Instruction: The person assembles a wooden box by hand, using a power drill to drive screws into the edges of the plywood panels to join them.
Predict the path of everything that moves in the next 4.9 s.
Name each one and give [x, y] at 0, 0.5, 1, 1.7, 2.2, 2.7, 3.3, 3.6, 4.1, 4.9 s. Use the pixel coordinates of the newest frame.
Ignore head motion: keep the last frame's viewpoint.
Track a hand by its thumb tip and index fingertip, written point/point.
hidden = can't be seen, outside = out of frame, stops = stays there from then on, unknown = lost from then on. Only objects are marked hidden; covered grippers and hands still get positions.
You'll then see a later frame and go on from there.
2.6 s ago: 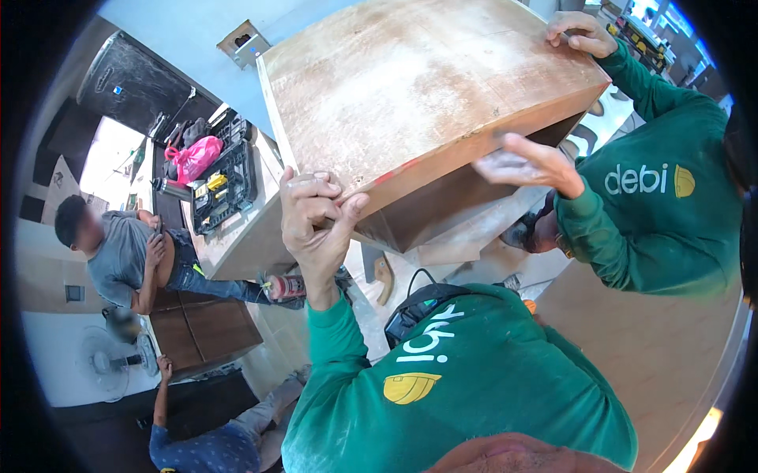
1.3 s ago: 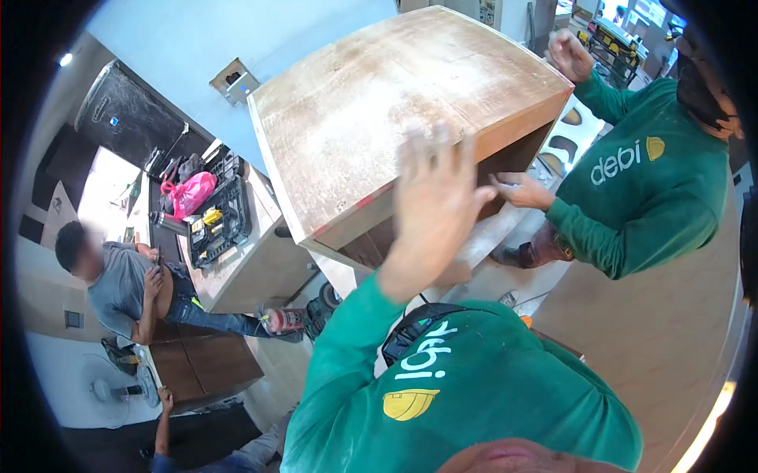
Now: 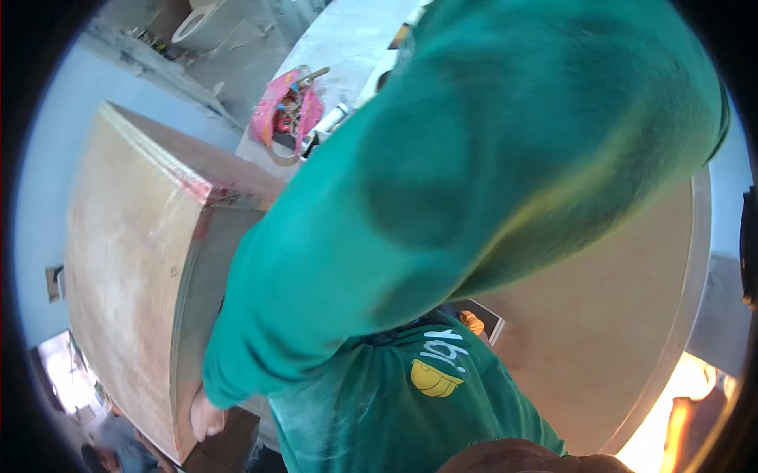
orange cordless drill: [471, 322] [469, 324] [452, 335] [439, 337] [451, 300] [493, 214] [450, 118] [418, 86] [386, 60] [382, 57]
black screw: hidden hidden hidden hidden hidden [366, 148] [324, 111] [297, 113] [288, 124] [302, 115]
left hand: [362, 199]/[353, 199] [350, 187]/[344, 187] [341, 176]/[337, 178] [335, 175]/[331, 172] [360, 152]/[363, 151] [363, 154]/[357, 144] [298, 112]/[316, 112] [270, 119]/[290, 114] [265, 133]/[282, 129] [283, 123]/[296, 123]
right hand: [454, 331]/[456, 313] [456, 337]/[457, 321] [450, 346]/[452, 337] [431, 348]/[438, 336] [438, 316]/[445, 296] [472, 242]/[464, 220] [445, 150]/[421, 139] [424, 122]/[402, 115] [407, 91]/[381, 89] [401, 77]/[378, 78]

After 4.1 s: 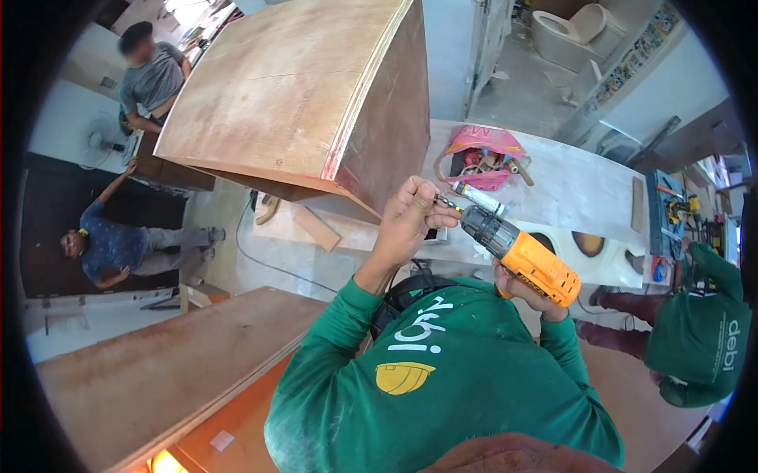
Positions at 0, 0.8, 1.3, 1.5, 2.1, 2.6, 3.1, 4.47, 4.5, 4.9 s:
orange cordless drill: [527, 258] [532, 253] [499, 263] [502, 259] [479, 231] [472, 229] [489, 211] [481, 226] stops
black screw: [439, 199] [444, 212] [406, 202] [415, 201] [374, 199] [368, 197] [366, 177] [355, 188] stops
left hand: [424, 185]/[437, 192] [430, 202]/[438, 208] [404, 187]/[396, 162] [404, 191]/[395, 174] [358, 194]/[364, 180] [346, 191]/[363, 183] [341, 195]/[336, 163] [330, 196]/[326, 165] [330, 196]/[326, 166] [330, 190]/[328, 164]
right hand: [501, 283]/[498, 261] [517, 274]/[508, 256] [477, 266]/[481, 255] [474, 272]/[477, 260] [467, 253]/[459, 235] [457, 251]/[450, 233] [472, 243]/[459, 229] [463, 248]/[461, 238] stops

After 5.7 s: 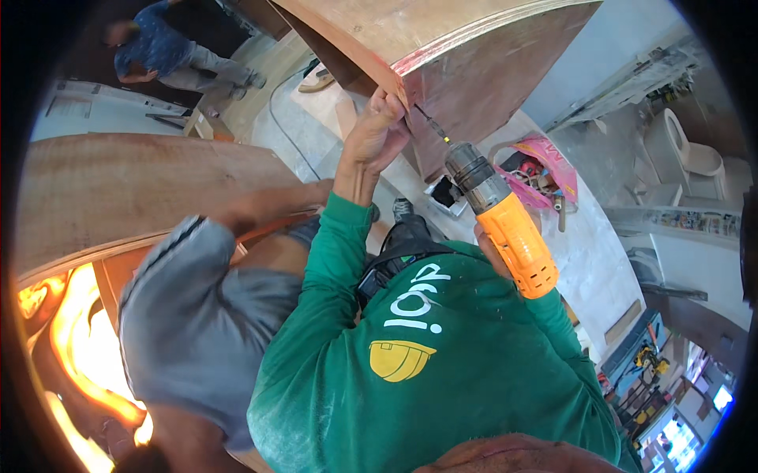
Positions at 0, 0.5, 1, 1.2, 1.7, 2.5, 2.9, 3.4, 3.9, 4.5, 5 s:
orange cordless drill: [507, 227] [505, 225] [507, 224] [526, 216] [509, 226] [491, 227] [490, 230] [494, 225] [501, 221] [535, 300] [507, 345]
black screw: [422, 112] [419, 111] [422, 112] [440, 107] [423, 111] [401, 110] [401, 112] [406, 115] hidden hidden hidden
left hand: [395, 98]/[409, 75] [393, 102]/[405, 72] [389, 100]/[406, 79] [349, 73]/[415, 63] [307, 47]/[350, 19] [297, 47]/[339, 17] [301, 46]/[337, 19] [302, 48]/[343, 21] [313, 47]/[350, 19] [430, 211]/[430, 211] [437, 199]/[440, 190]
right hand: [478, 231]/[482, 214] [477, 227]/[482, 210] [479, 220]/[489, 209] [492, 215]/[498, 201] [479, 223]/[485, 210] [474, 225]/[473, 198] [478, 225]/[484, 205] [483, 211]/[490, 196] [515, 204]/[517, 183] [516, 301]/[522, 296] [488, 343]/[498, 333]

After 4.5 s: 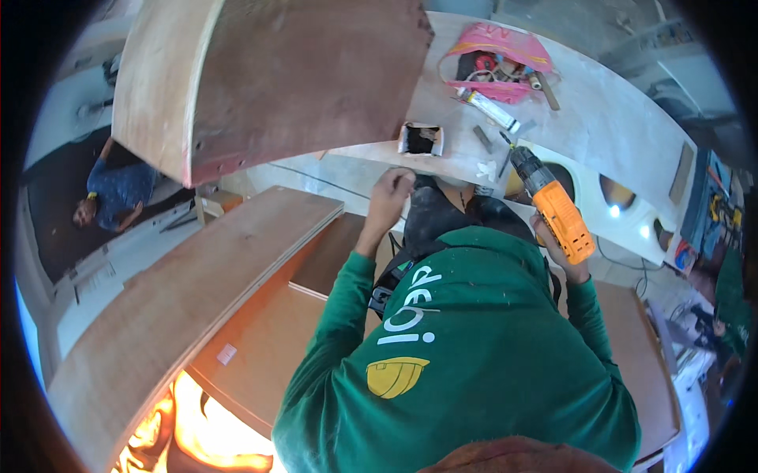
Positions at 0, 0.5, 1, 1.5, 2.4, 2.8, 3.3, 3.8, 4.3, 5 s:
orange cordless drill: [555, 210] [550, 270] [551, 247] [471, 227] [245, 174] [220, 152] [187, 154] [179, 192] [169, 181] [159, 142]
black screw: hidden hidden hidden hidden [203, 168] [207, 150] [195, 149] [179, 148] [178, 151] [163, 130]
left hand: [403, 173]/[405, 172] [423, 145]/[420, 135] [428, 126]/[426, 123] [393, 181]/[397, 180] [203, 173]/[210, 165] [205, 153]/[211, 147] [193, 125]/[202, 122] [172, 150]/[187, 143] [173, 148]/[180, 152] [162, 123]/[164, 131]
right hand: [535, 222]/[539, 211] [529, 275]/[536, 260] [527, 264]/[531, 255] [461, 243]/[467, 224] [246, 183]/[247, 171] [219, 161]/[222, 149] [182, 163]/[188, 150] [178, 180]/[180, 181] [169, 170]/[171, 175] [161, 136]/[164, 139]

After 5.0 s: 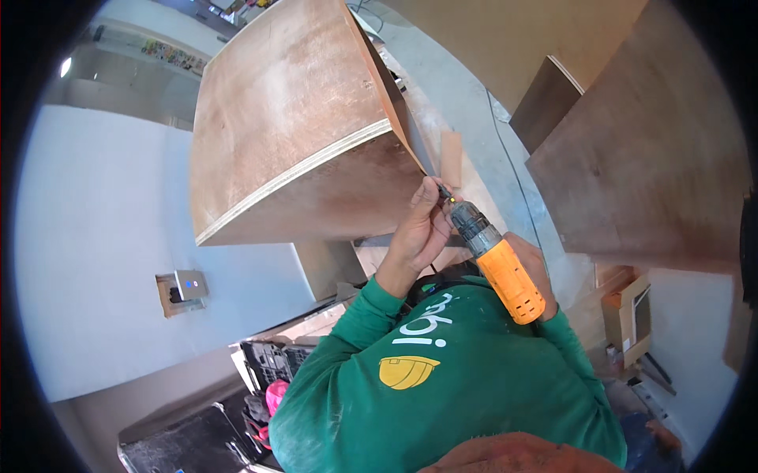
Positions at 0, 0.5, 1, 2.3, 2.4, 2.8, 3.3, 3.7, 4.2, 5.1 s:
orange cordless drill: [503, 270] [502, 278] [528, 284] [453, 277] [452, 275] [448, 281] [444, 292] [448, 295] stops
black screw: [439, 187] [444, 195] [472, 212] [412, 175] [403, 155] [400, 158] [402, 164] [400, 168] [406, 166] [408, 167]
left hand: [423, 182]/[441, 187] [423, 180]/[443, 188] [451, 199]/[469, 203] [397, 168]/[418, 175] [397, 165]/[417, 172] [386, 225]/[390, 221] [426, 131]/[378, 113] [420, 149]/[389, 136] [423, 146]/[399, 131] [420, 137]/[406, 125]
right hand: [490, 265]/[492, 251] [496, 270]/[497, 253] [531, 268]/[529, 253] [461, 268]/[470, 254] [459, 267]/[469, 252] [454, 271]/[466, 259] [451, 283]/[462, 263] [450, 285]/[459, 262] [449, 282]/[458, 264] [453, 276]/[459, 263]

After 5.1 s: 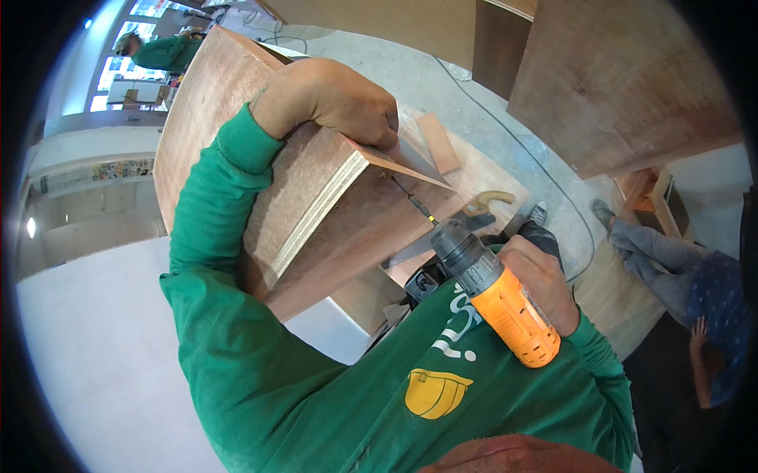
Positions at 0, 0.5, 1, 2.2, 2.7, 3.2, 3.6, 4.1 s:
orange cordless drill: [503, 303] [497, 301] [496, 297] [562, 259] [595, 114] [557, 28] outside outside
left hand: [396, 149]/[374, 141] [394, 144]/[374, 137] [393, 141]/[371, 133] [395, 39]/[387, 36] [328, 145]/[270, 118] [262, 198]/[232, 193] [268, 192]/[241, 201] [492, 343]/[493, 337]
right hand: [497, 282]/[498, 266] [491, 280]/[496, 266] [489, 277]/[494, 262] [552, 245]/[552, 230] [584, 132]/[578, 115] [555, 48]/[544, 41] [470, 15]/[455, 11] [373, 2]/[369, 5]

